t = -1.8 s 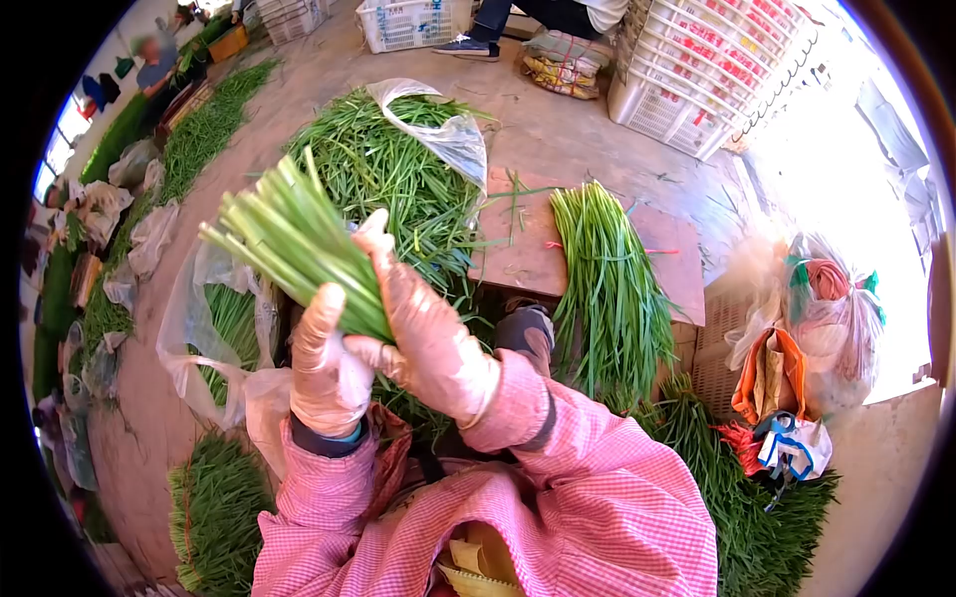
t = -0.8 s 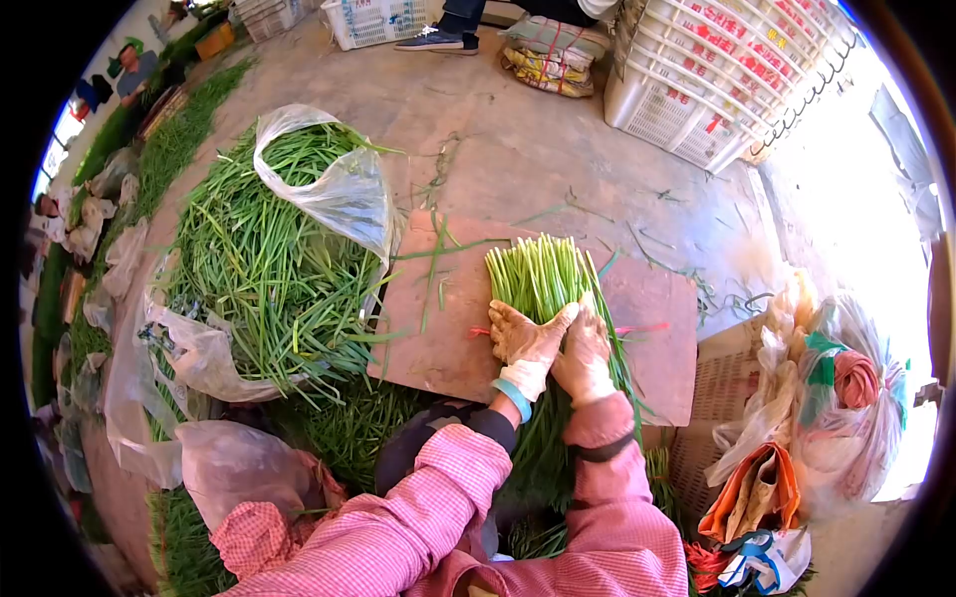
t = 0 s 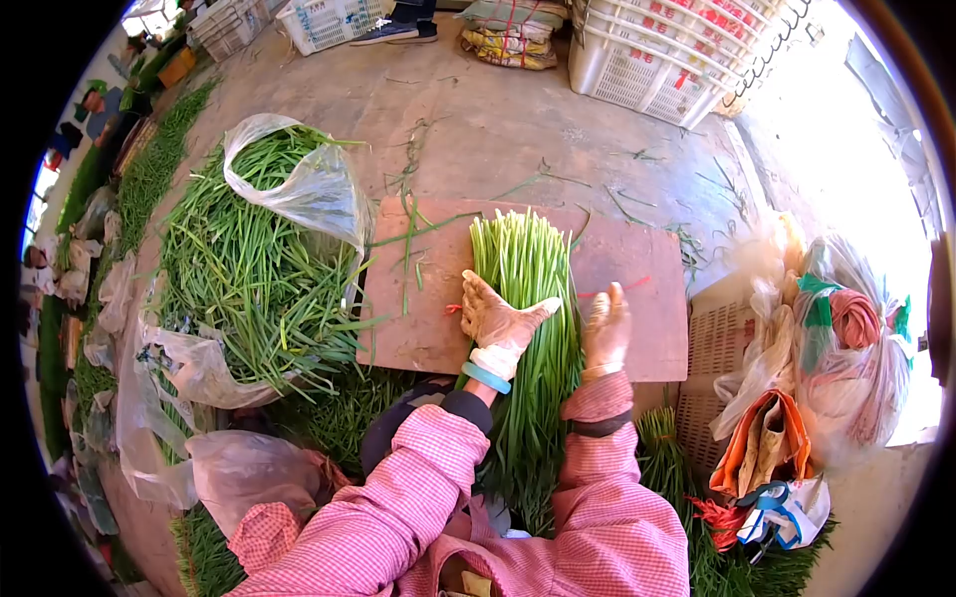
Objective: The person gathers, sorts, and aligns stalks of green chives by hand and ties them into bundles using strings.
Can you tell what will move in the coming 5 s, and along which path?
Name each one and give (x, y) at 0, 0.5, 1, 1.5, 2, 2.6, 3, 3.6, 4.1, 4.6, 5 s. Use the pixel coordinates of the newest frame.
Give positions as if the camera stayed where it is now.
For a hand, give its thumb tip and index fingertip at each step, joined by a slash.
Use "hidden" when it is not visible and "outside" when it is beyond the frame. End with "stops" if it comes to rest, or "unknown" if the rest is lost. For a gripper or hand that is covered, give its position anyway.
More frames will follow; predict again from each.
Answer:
large bundle of green chives: (530, 331) (527, 336) (527, 336) (527, 336) (527, 336) (517, 342) (518, 338) (481, 336) (479, 346) (483, 340) (534, 343)
red tying string: (586, 296) (589, 290) (541, 252) (456, 274) (447, 287) (454, 278) (493, 298) (457, 302) (416, 307) (478, 299) (505, 295)
left hand: (554, 301)/(463, 270) (454, 296)/(451, 301) (479, 278)/(480, 271) (493, 288)/(485, 276) (490, 290)/(489, 286) (485, 285)/(491, 282) (507, 293)/(511, 290) (516, 285)/(515, 279) (458, 270)/(457, 261) (517, 300)/(512, 283) (453, 277)/(469, 246)
right hand: (597, 293)/(612, 285) (615, 274)/(615, 282) (576, 263)/(569, 260) (500, 280)/(505, 275) (504, 291)/(507, 288) (498, 288)/(504, 283) (502, 332)/(527, 287) (549, 315)/(579, 266) (566, 475)/(570, 467) (493, 306)/(494, 297) (568, 301)/(567, 284)

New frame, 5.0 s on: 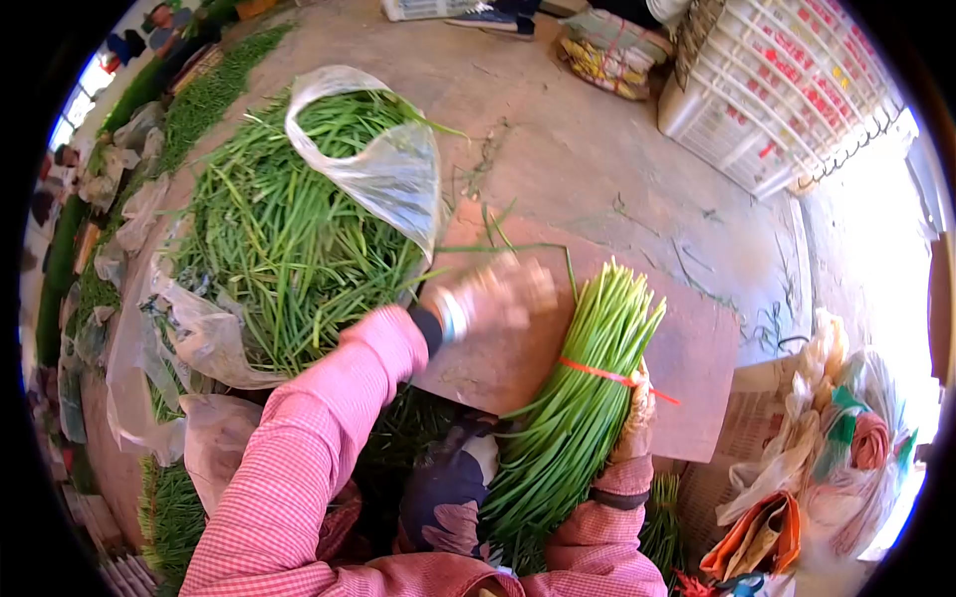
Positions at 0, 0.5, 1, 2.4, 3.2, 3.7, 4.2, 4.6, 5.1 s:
large bundle of green chives: (586, 403) (569, 419) (684, 447) (583, 360) (601, 361) (601, 333) (598, 335) (592, 351) (668, 282)
red tying string: (600, 373) (609, 381) (648, 362) (531, 358) (550, 390) (547, 377) (543, 366) (541, 357) (480, 351)
left hand: (521, 313)/(546, 285) (597, 367)/(584, 331) (617, 395)/(696, 392) (506, 385)/(542, 276) (527, 390)/(514, 328) (516, 371)/(512, 353) (530, 406)/(512, 353) (545, 390)/(546, 376) (567, 395)/(566, 298)
right hand: (636, 374)/(634, 350) (620, 380)/(602, 372) (653, 384)/(656, 374) (530, 400)/(528, 389) (550, 402)/(533, 408) (509, 279)/(510, 294) (516, 236)/(510, 250) (635, 415)/(639, 391) (567, 386)/(585, 341)

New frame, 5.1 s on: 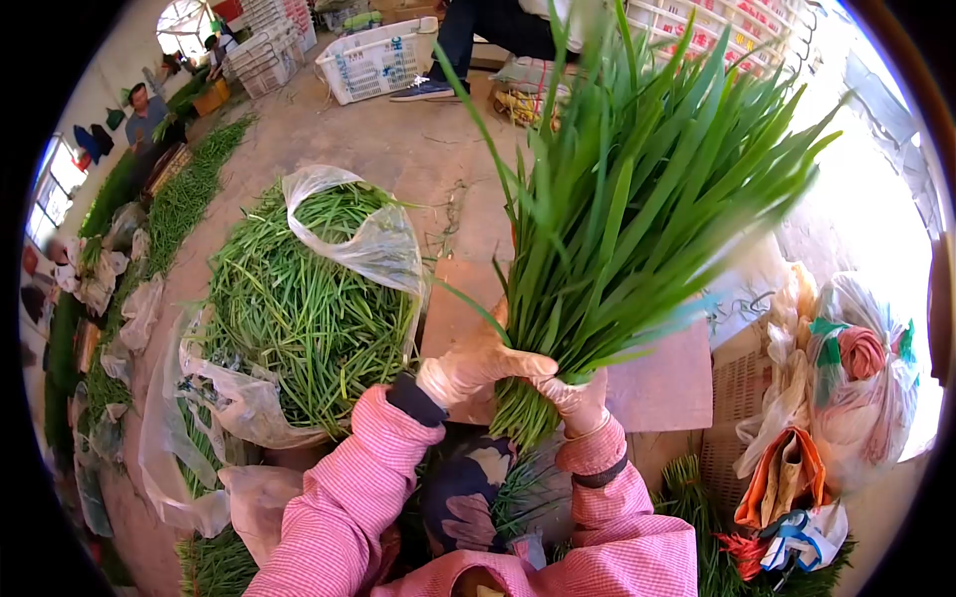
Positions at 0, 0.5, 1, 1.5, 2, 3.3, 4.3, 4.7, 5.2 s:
large bundle of green chives: (590, 276) (555, 261) (340, 447) (168, 494) (205, 581) hidden outside outside outside
red tying string: (473, 366) (386, 364) (254, 354) (148, 454) (203, 555) hidden outside (256, 579) (250, 579)
left hand: (542, 375)/(530, 312) (502, 344)/(511, 324) (240, 411)/(317, 375) (131, 506)/(146, 453) (182, 592)/(200, 548) unknown
right hand: (542, 369)/(548, 337) (533, 373)/(536, 339) (332, 352)/(273, 323) (408, 539)/(390, 525) (146, 533)/(119, 507) (210, 516)/(178, 498) (252, 456)/(255, 460) (256, 466)/(255, 459) (251, 572)/(257, 572)

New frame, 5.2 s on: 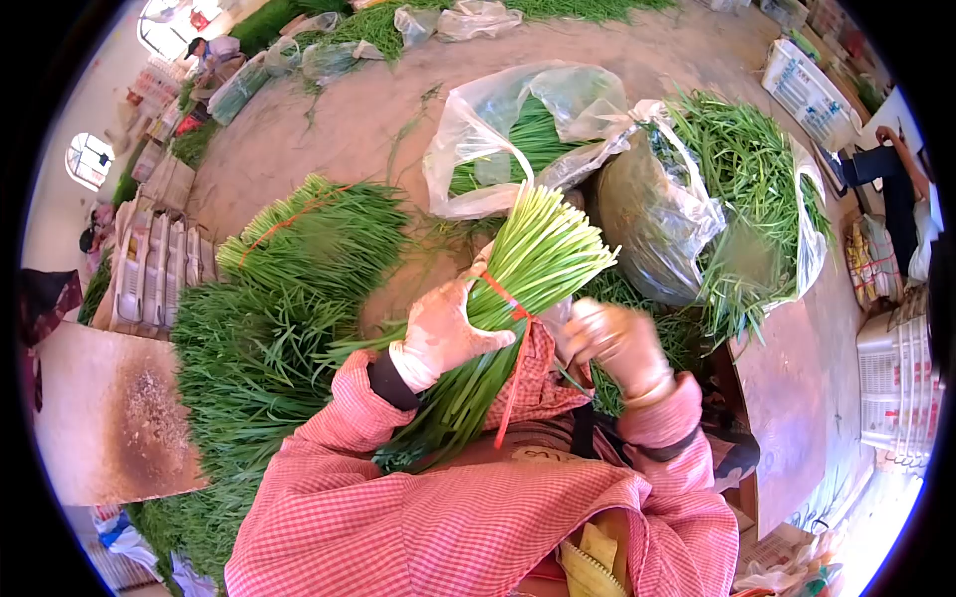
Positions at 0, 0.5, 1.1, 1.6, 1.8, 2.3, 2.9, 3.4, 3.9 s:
large bundle of green chives: (493, 321) (472, 326) (442, 306) (404, 236) (394, 181) (369, 283) (265, 230) (279, 252) (279, 252)
red tying string: (509, 300) (516, 278) (449, 235) (385, 198) (370, 145) (322, 227) (227, 204) (248, 234) (248, 234)
left hand: (510, 337)/(482, 265) (403, 354)/(398, 282) (510, 268)/(480, 223) (416, 216)/(388, 161) (320, 169)/(343, 109) (367, 296)/(378, 275) (266, 239)/(255, 253) (327, 273)/(329, 271) (450, 231)/(459, 229)
right hand: (583, 311)/(575, 314) (561, 269)/(540, 256) (487, 257)/(491, 285) (496, 341)/(565, 200) (443, 325)/(486, 213) (368, 298)/(387, 241) (467, 260)/(461, 231) (466, 284)/(463, 251) (682, 411)/(692, 393)

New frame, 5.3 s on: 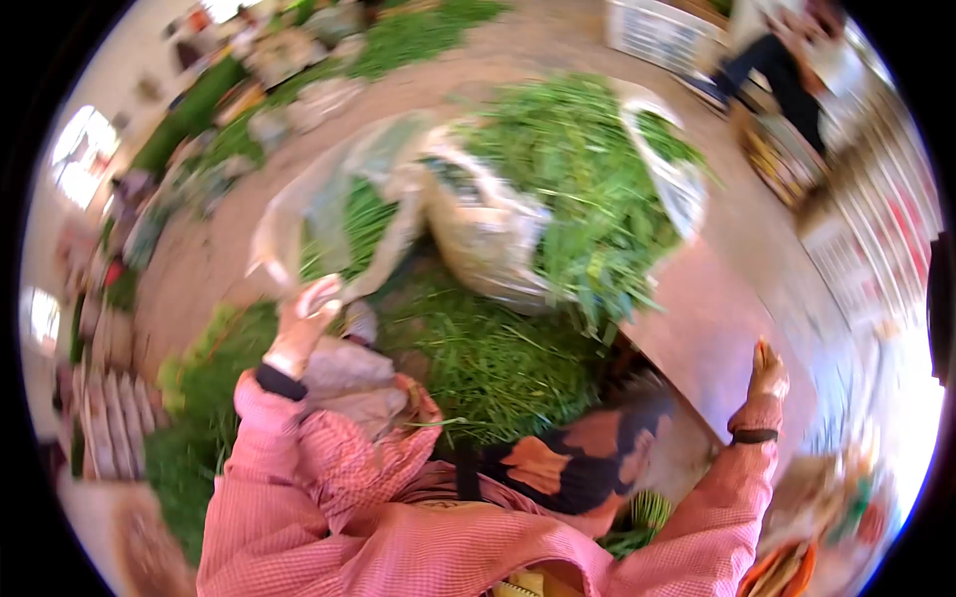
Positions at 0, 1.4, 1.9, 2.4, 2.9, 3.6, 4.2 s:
red tying string: (763, 348) hidden hidden hidden hidden hidden (732, 343)
clear plastic bag of chives: (344, 216) (271, 222) (272, 234) (281, 234) (285, 234) (296, 237) (318, 222)
loose handful of green chives: hidden hidden (351, 266) (366, 266) (370, 270) (312, 205) (281, 320)
left hand: (333, 306)/(333, 278) (190, 284)/(202, 293) (190, 291)/(206, 299) (198, 283)/(219, 282) (196, 286)/(219, 281) (208, 282)/(213, 269) (308, 351)/(307, 265)
right hand: (760, 350)/(763, 342) (329, 301)/(325, 284) (343, 304)/(333, 297) (344, 304)/(334, 297) (362, 311)/(350, 309) (308, 211)/(302, 198) (242, 263)/(249, 236)

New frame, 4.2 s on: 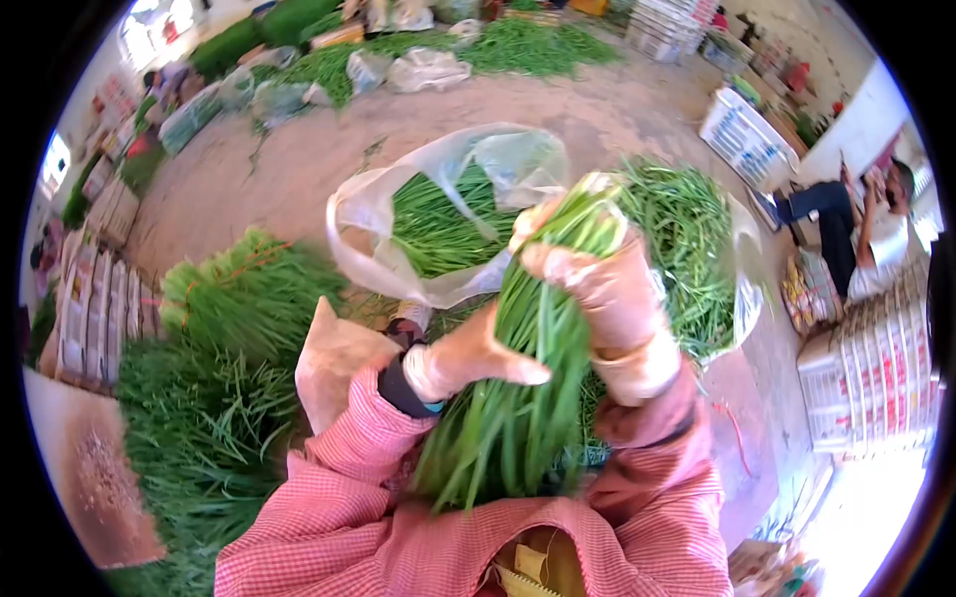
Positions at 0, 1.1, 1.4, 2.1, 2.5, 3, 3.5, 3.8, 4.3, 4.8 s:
loose handful of green chives: (530, 336) (550, 386) (499, 416) (494, 392) (482, 342) (468, 328) (469, 359) (443, 356) (444, 384) (432, 417)
left hand: (550, 377)/(538, 278) (516, 460)/(525, 442) (453, 493)/(476, 460) (446, 440)/(461, 389) (407, 339)/(467, 303) (407, 304)/(475, 288) (407, 323)/(459, 318) (381, 322)/(432, 317) (391, 392)/(430, 329) (386, 483)/(410, 424)
right hand: (531, 261)/(535, 231) (670, 341)/(647, 327) (685, 352)/(671, 354) (621, 357)/(621, 344) (601, 363)/(586, 336) (580, 384)/(582, 361) (596, 371)/(588, 346) (637, 353)/(618, 353) (632, 340)/(612, 335) (643, 328)/(629, 324)

